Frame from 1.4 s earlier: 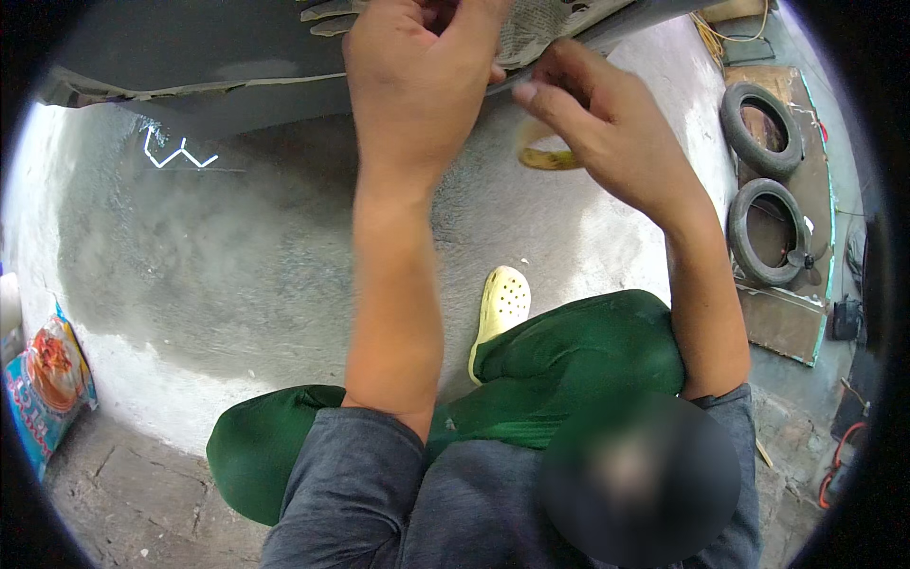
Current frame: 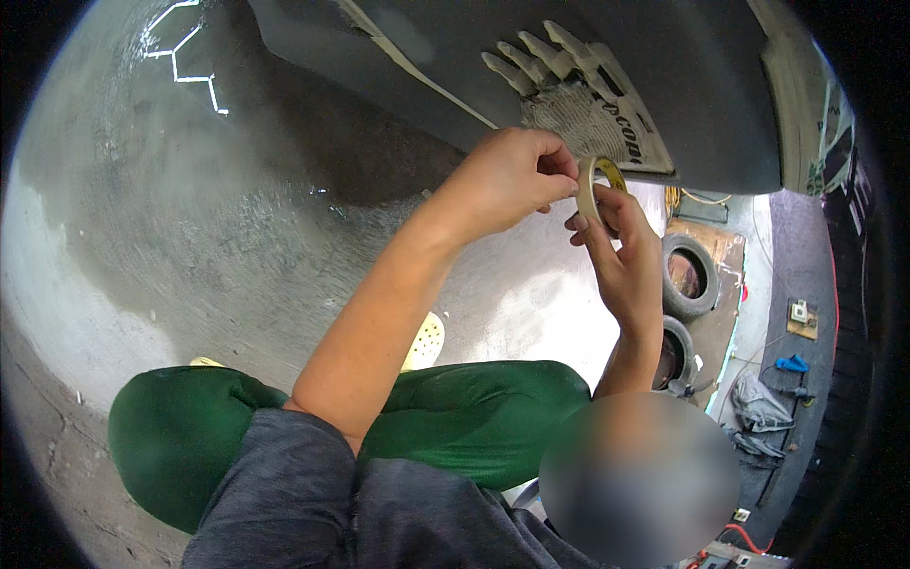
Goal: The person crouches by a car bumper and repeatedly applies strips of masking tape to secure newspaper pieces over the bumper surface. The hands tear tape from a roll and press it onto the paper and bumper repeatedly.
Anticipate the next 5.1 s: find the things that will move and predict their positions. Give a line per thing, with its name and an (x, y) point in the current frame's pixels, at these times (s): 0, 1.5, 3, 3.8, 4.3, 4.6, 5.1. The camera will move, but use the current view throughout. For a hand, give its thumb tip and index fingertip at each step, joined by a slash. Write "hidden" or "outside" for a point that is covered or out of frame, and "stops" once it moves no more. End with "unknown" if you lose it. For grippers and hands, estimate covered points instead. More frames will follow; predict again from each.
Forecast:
roll of masking tape: (600, 193) (576, 234) (570, 215) (574, 198) (585, 215) (592, 204) (575, 179)
short strip of masking tape: hidden (600, 153) (581, 111) (595, 112) (588, 79) (601, 79) (576, 84)
left hand: (571, 187)/(565, 185) (583, 144)/(588, 150) (556, 112)/(569, 97) (556, 74)/(538, 72) (570, 70)/(554, 74) (568, 67)/(549, 70) (564, 117)/(561, 99)
right hand: (582, 220)/(584, 192) (593, 176)/(604, 162) (582, 143)/(592, 103) (587, 120)/(594, 95) (597, 139)/(601, 104) (612, 119)/(620, 94) (570, 108)/(577, 84)

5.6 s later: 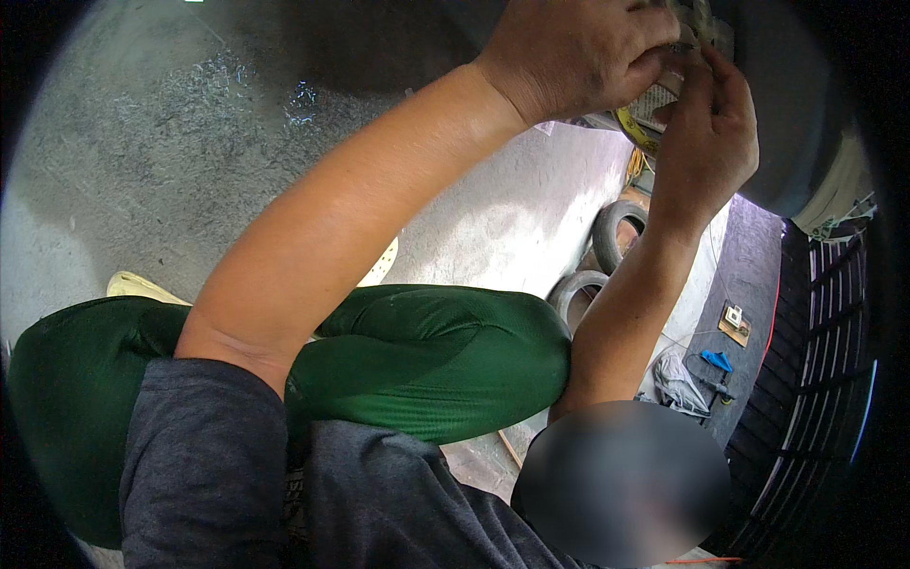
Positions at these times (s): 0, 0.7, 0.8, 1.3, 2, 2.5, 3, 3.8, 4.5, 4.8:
roll of masking tape: (644, 117) (649, 123) (666, 130) (693, 161) (718, 201) (729, 280) (689, 223) (717, 193) (706, 185) (698, 182)
left hand: (664, 55)/(661, 31) (638, 42)/(635, 31) (641, 57)/(637, 41) (632, 81)/(639, 59) (668, 126)/(674, 99) (720, 119)/(671, 31) (694, 121)/(667, 38) (705, 121)/(696, 108) (680, 163)/(676, 151) (674, 163)/(664, 155)
right hand: (695, 64)/(699, 49) (708, 71)/(707, 55) (727, 83)/(725, 64) (765, 130)/(760, 108) (798, 187)/(800, 162) (809, 298)/(818, 271) (730, 201)/(736, 176) (698, 233)/(730, 201) (675, 205)/(703, 176) (665, 200)/(687, 169)

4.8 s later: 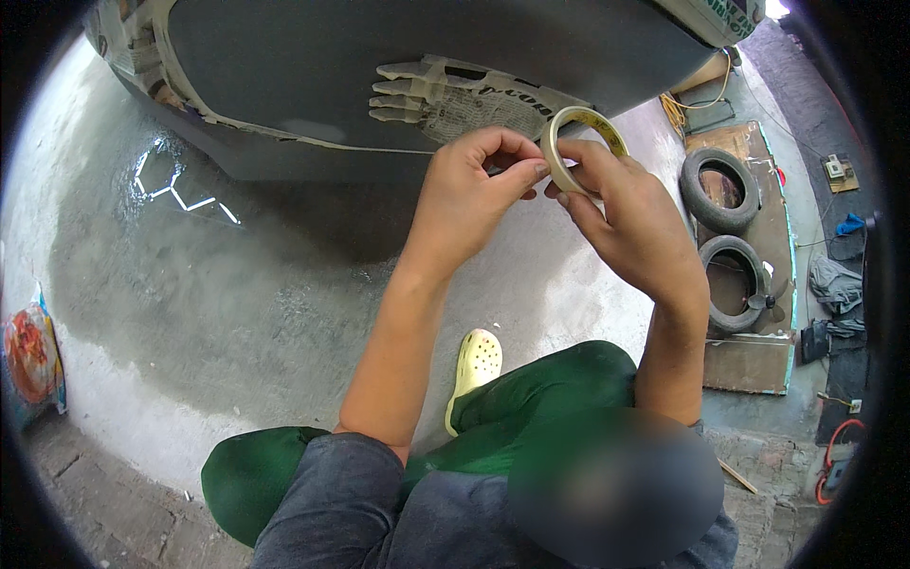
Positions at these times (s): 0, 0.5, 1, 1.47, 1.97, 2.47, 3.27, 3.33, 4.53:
roll of masking tape: (583, 151) (585, 152) (556, 152) (513, 101) (508, 79) (500, 75) (504, 89) (505, 90) (529, 95)
left hand: (543, 166)/(539, 164) (539, 164)/(537, 165) (521, 158)/(515, 149) (455, 89)/(436, 93) (436, 74)/(428, 78) (428, 64)/(400, 50) (452, 125)/(456, 83) (452, 131)/(457, 87) (459, 133)/(475, 94)
right hand: (573, 193)/(562, 153) (570, 189)/(557, 146) (539, 194)/(535, 140) (542, 132)/(492, 94) (537, 115)/(519, 89) (522, 116)/(523, 105) (527, 128)/(489, 92) (527, 137)/(490, 100) (543, 131)/(506, 74)

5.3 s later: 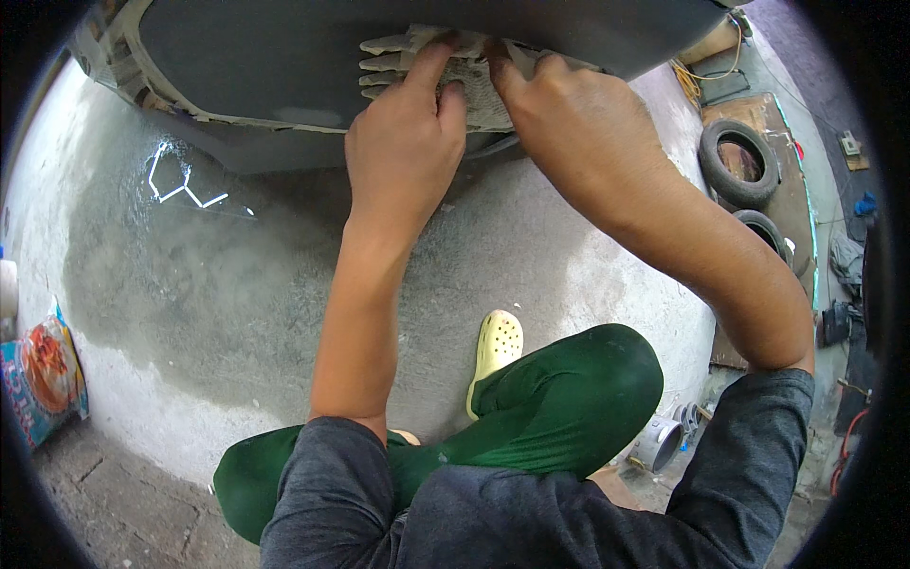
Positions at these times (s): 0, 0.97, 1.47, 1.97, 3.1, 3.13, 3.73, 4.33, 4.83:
roll of masking tape: (523, 60) (574, 102) (573, 177) (553, 150) (543, 138) (544, 140) (548, 137) (553, 144) (540, 148)
left hand: (447, 89)/(450, 49) (497, 132)/(489, 47) (500, 128)/(495, 62) (493, 117)/(480, 37) (507, 97)/(514, 50) (507, 97)/(516, 52) (497, 99)/(522, 55) (512, 99)/(536, 63) (495, 103)/(527, 58)
right hand: (537, 101)/(519, 60) (569, 119)/(591, 108) (558, 99)/(571, 90) (573, 79)/(569, 84) (569, 61)/(563, 79) (569, 60)/(563, 79) (575, 64)/(560, 81) (579, 69)/(559, 79) (562, 98)/(560, 82)

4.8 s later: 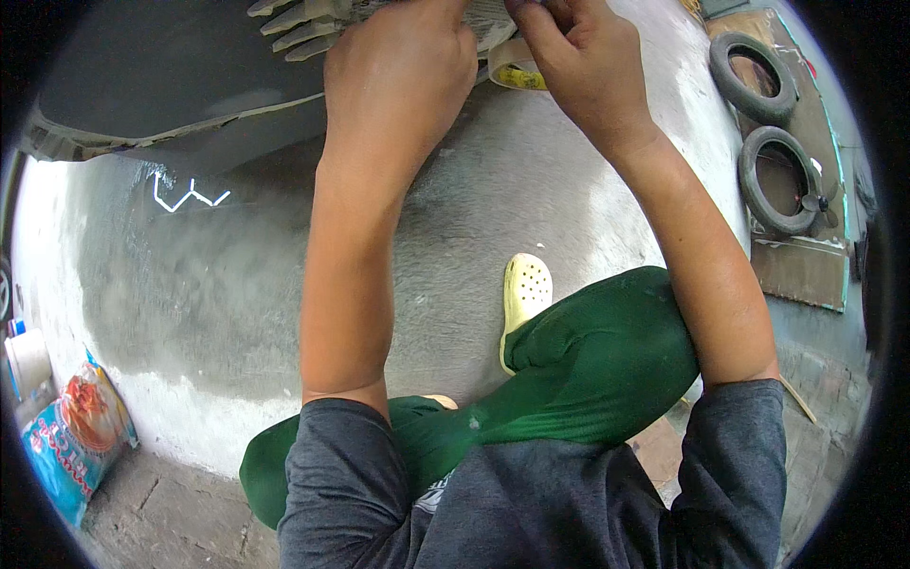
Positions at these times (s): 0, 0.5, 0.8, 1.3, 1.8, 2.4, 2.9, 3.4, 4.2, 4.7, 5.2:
roll of masking tape: (519, 65) (474, 61) (468, 66) hidden hidden hidden hidden (508, 16) (527, 41) (492, 54) (526, 82)
short strip of masking tape: hidden hidden hidden hidden hidden hidden hidden hidden hidden (459, 67) (405, 16)
left hand: (445, 22)/outside (384, 18)/outside (339, 37)/outside (363, 53)/outside (379, 44)/(325, 3) (405, 49)/(353, 5) (447, 21)/outside (476, 51)/(459, 32) (462, 67)/(457, 64) (439, 71)/(436, 74) (378, 24)/(385, 22)
right hand: (531, 0)/outside outside (454, 18)/outside (427, 27)/outside (397, 32)/outside (500, 39)/outside (522, 53)/outside (538, 96)/(520, 33) (504, 108)/(510, 74) (500, 93)/(511, 65) (504, 83)/(527, 69)

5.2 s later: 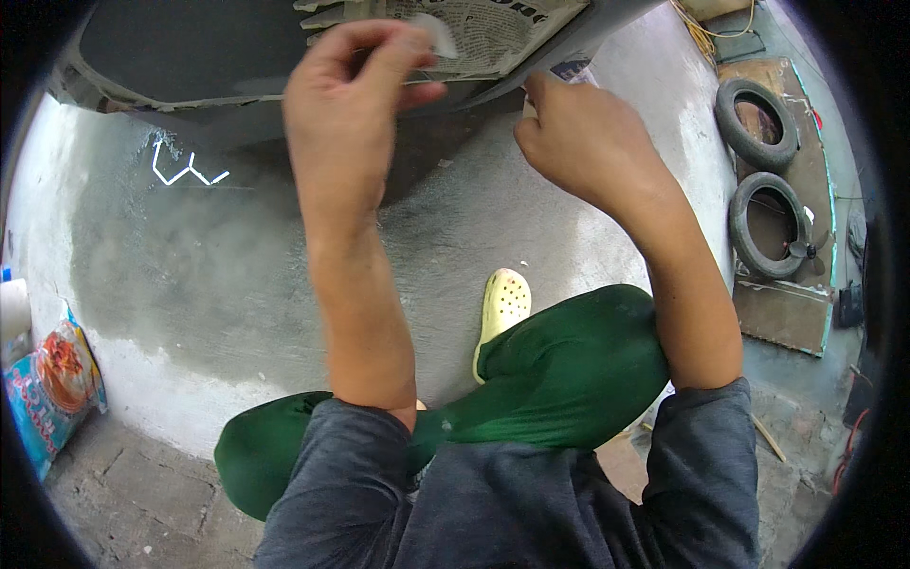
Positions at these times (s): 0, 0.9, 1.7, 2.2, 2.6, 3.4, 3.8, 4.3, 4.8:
roll of masking tape: (530, 108) (476, 118) (488, 107) (516, 118) (559, 113) (575, 88) (577, 78) (585, 81) (569, 89)
left hand: (410, 39)/(415, 38) (376, 7)/outside (409, 45)/outside (438, 46)/outside (473, 40)/outside (529, 90)/(522, 80) (540, 86)/(536, 80) (549, 88)/(545, 90) (533, 82)/(524, 81)
right hand: (511, 107)/(533, 96) (472, 62)/outside (506, 59)/outside (521, 63)/outside (555, 53)/outside (569, 121)/(572, 94) (561, 119)/(570, 96) (571, 120)/(581, 101) (566, 131)/(561, 90)

